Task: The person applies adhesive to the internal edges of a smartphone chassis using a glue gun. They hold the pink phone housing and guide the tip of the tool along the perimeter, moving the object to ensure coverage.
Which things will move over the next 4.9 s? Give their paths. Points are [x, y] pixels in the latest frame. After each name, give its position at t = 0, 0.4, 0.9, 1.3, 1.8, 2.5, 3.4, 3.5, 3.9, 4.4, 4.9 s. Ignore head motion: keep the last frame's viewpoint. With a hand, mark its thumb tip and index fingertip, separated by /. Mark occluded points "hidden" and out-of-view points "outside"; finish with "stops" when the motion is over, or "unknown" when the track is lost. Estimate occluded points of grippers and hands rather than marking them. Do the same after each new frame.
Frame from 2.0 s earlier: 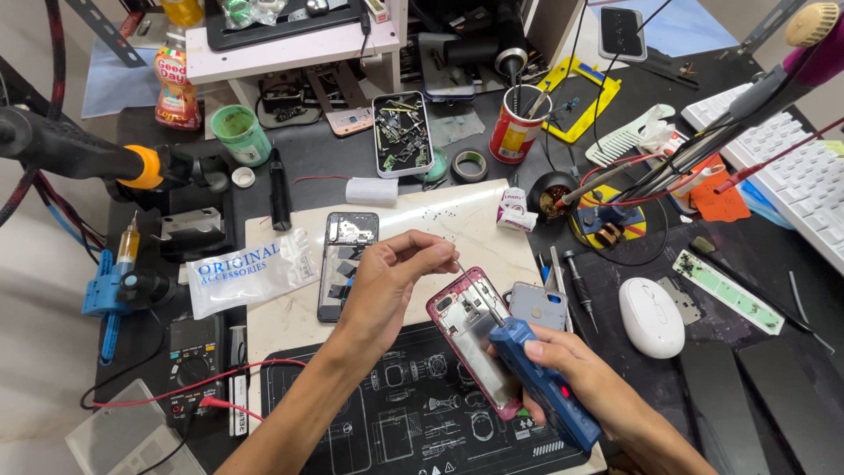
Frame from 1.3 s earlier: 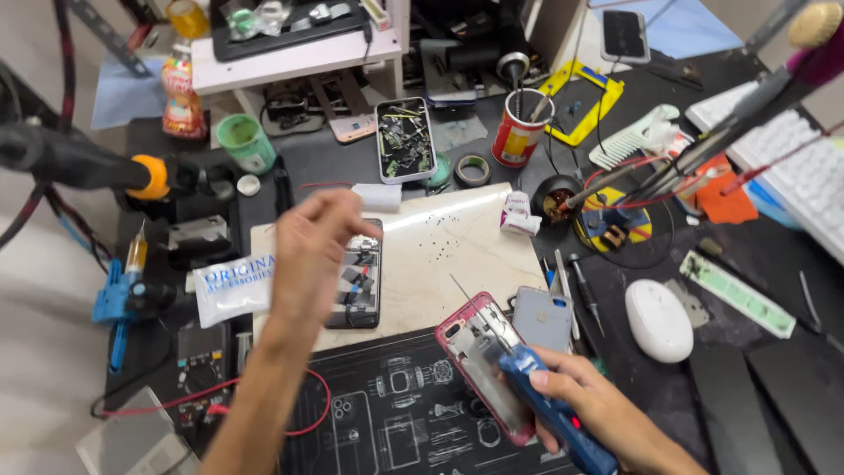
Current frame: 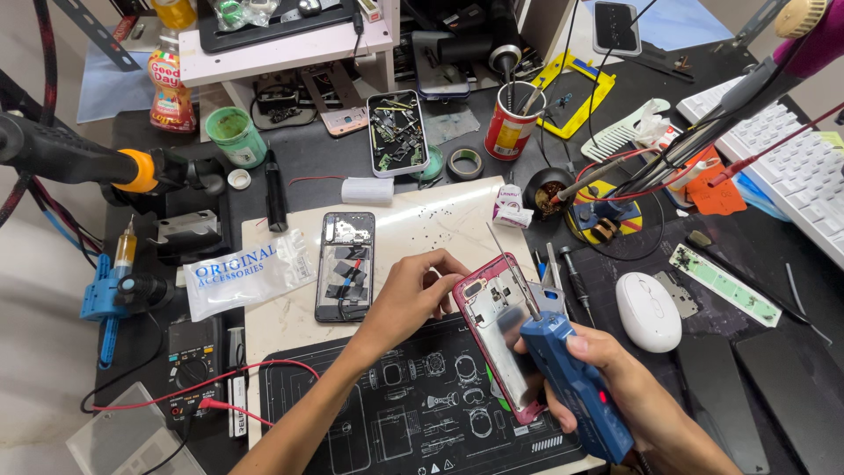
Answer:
pink phone chassis: [505, 338] [506, 339] [507, 339] [507, 338] [508, 329] [475, 318] [455, 303] stops
blue handheld tool with metal tip: [574, 384] [577, 387] [578, 384] [578, 383] [575, 377] [566, 370] [552, 369] [552, 370] [551, 372] [552, 365] [546, 364]
left hand: [461, 277]/[467, 281] [468, 274]/[454, 300] [467, 277]/[460, 305] [467, 286]/[464, 306] [502, 317]/[533, 330] [494, 292]/[515, 295] [490, 289]/[496, 273] [491, 289]/[495, 274] [494, 291]/[494, 276] [499, 296]/[487, 281] [503, 294]/[489, 293]
right hand: [572, 336]/[523, 351] [576, 336]/[524, 353] [580, 333]/[521, 351] [582, 331]/[522, 352] [585, 319]/[523, 335] [562, 332]/[512, 311] [531, 371]/[517, 337] [530, 370]/[515, 336] [529, 371]/[516, 338] [531, 371]/[527, 330] [520, 374]/[521, 324]

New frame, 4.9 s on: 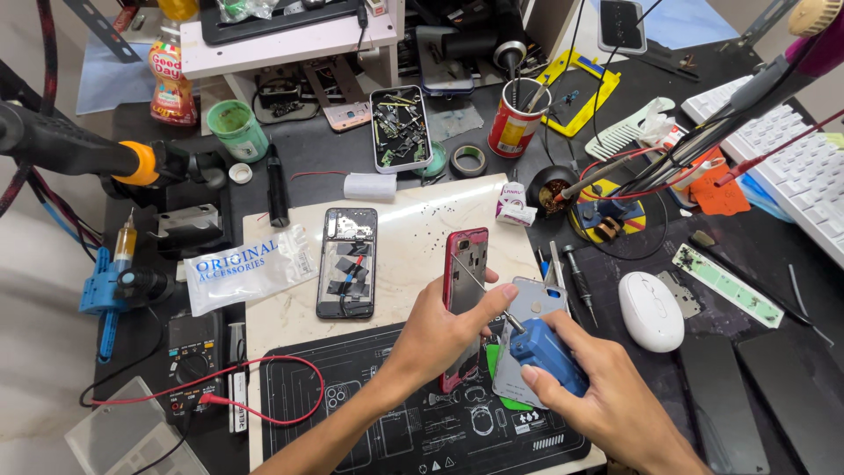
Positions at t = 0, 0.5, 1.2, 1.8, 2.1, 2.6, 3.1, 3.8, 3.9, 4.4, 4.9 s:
pink phone chassis: [463, 307] [457, 302] [461, 304] [460, 305] [460, 306] [448, 296] [447, 296] [448, 294] [447, 294] [424, 278] [438, 289]
blue handheld tool with metal tip: [554, 364] [543, 370] [540, 366] [538, 366] [539, 368] [528, 378] [526, 376] [527, 374] [527, 375] [515, 390] [516, 382]
left hand: [512, 293]/[496, 291] [499, 283]/[490, 279] [503, 286]/[493, 282] [501, 284]/[493, 284] [501, 285]/[495, 285] [485, 272]/[482, 273] [483, 269]/[481, 273] [407, 239]/[474, 244] [408, 239]/[474, 247] [378, 225]/[451, 238] [394, 236]/[464, 245]
right hand: [528, 374]/[529, 324] [518, 382]/[521, 339] [516, 377]/[519, 332] [514, 378]/[517, 330] [510, 378]/[516, 335] [506, 394]/[516, 364] [505, 389]/[512, 358] [503, 386]/[512, 358] [505, 388]/[514, 360] [489, 405]/[503, 373] [494, 396]/[503, 366]

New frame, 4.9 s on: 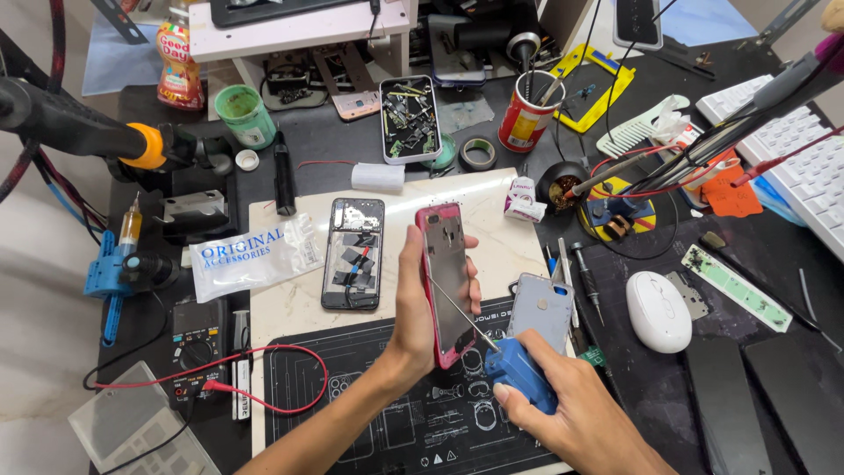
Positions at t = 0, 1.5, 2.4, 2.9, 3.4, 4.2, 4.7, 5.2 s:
pink phone chassis: [447, 285] [411, 259] [394, 253] [435, 274] [454, 267] [508, 364] [488, 343] [456, 300]
blue handheld tool with metal tip: [522, 380] [512, 401] [509, 398] [533, 390] [538, 387] [589, 347] [591, 326] [537, 356]
left hand: [404, 231]/[474, 242] [362, 204]/[435, 216] [347, 212]/[409, 209] [403, 216]/[468, 229] [444, 245]/[456, 211] [535, 327]/[563, 322] [506, 294]/[528, 264] [480, 261]/[477, 248]
right hand: [500, 393]/[510, 364] [489, 420]/[496, 374] [489, 417]/[496, 367] [517, 378]/[497, 355] [550, 350]/[489, 339] [602, 320]/[539, 313] [609, 294]/[553, 279] [519, 352]/[517, 326]

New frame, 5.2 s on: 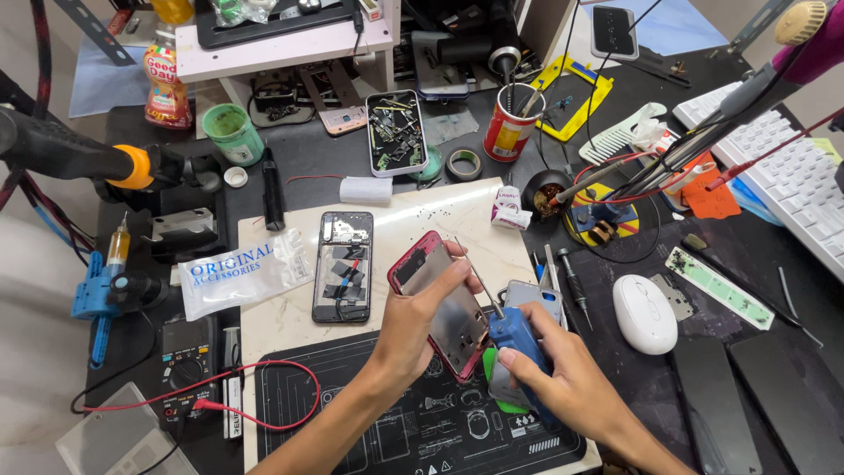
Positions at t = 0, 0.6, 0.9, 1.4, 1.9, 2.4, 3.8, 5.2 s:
left hand: [463, 267]/[461, 255] [467, 273]/[463, 255] [465, 274]/[465, 257] [466, 275]/[468, 260] [465, 274]/[464, 257] [465, 273]/[464, 257] [473, 275]/[472, 265] [475, 278]/[475, 266]
right hand: [505, 355]/[504, 330] [499, 358]/[504, 332] [494, 361]/[505, 338] [489, 361]/[505, 345] [494, 358]/[507, 341] [488, 361]/[502, 346] [495, 355]/[510, 340] [493, 362]/[508, 348]

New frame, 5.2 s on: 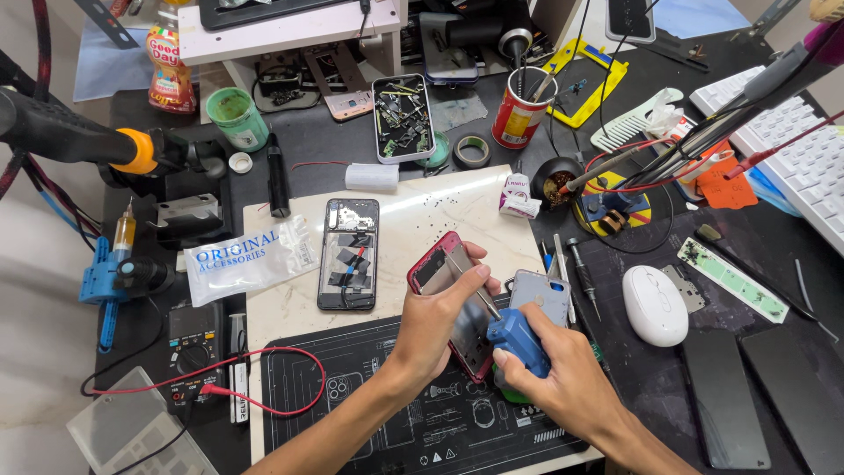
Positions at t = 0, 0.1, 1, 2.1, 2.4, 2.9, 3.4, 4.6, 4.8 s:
right hand: [500, 353]/[515, 339] [500, 352]/[515, 338] [499, 360]/[504, 334] [497, 364]/[505, 339] [493, 361]/[505, 339] [495, 361]/[504, 336] [492, 368]/[501, 344] [498, 356]/[511, 337] [498, 363]/[508, 338]

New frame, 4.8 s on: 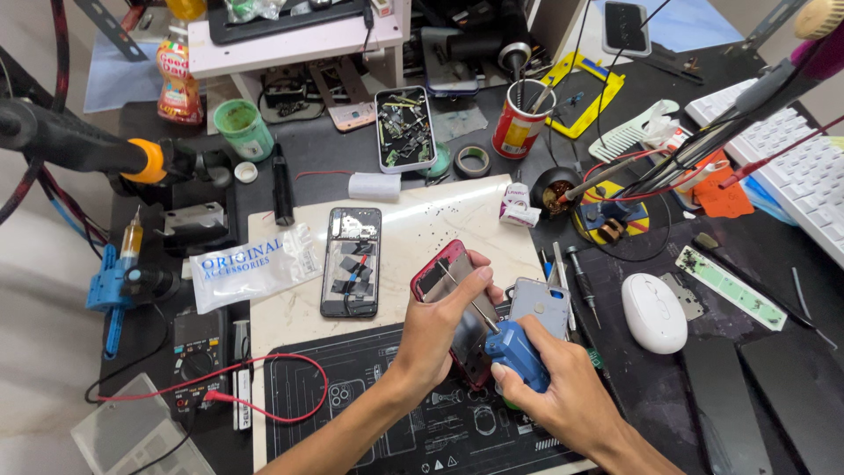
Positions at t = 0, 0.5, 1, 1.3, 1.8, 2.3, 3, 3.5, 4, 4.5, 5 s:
pink phone chassis: [460, 314] [486, 323] [496, 333] [495, 335] [508, 328] [530, 321] [524, 327] [524, 327] [518, 331] [488, 342] [463, 321]
blue handheld tool with metal tip: [520, 358] [549, 373] [563, 377] [564, 379] [565, 369] [595, 366] [600, 374] [599, 373] [589, 376] [561, 389] [540, 363]
left hand: [485, 273]/[485, 265] [503, 289]/[517, 264] [482, 270]/[486, 264] [470, 266]/[472, 264] [455, 261]/[459, 260] [453, 247]/[458, 254] [468, 277]/[485, 270] [475, 259]/[483, 289] [460, 260]/[521, 258] [510, 296]/[510, 268] [491, 283]/[484, 260]
right hand: [500, 371]/[510, 346] [545, 333]/[499, 342] [542, 344]/[509, 350] [542, 353]/[512, 351] [537, 357]/[524, 343] [572, 351]/[550, 331] [596, 328]/[544, 347] [603, 320]/[544, 342] [592, 321]/[533, 345] [552, 347]/[508, 360] [519, 376]/[522, 341]

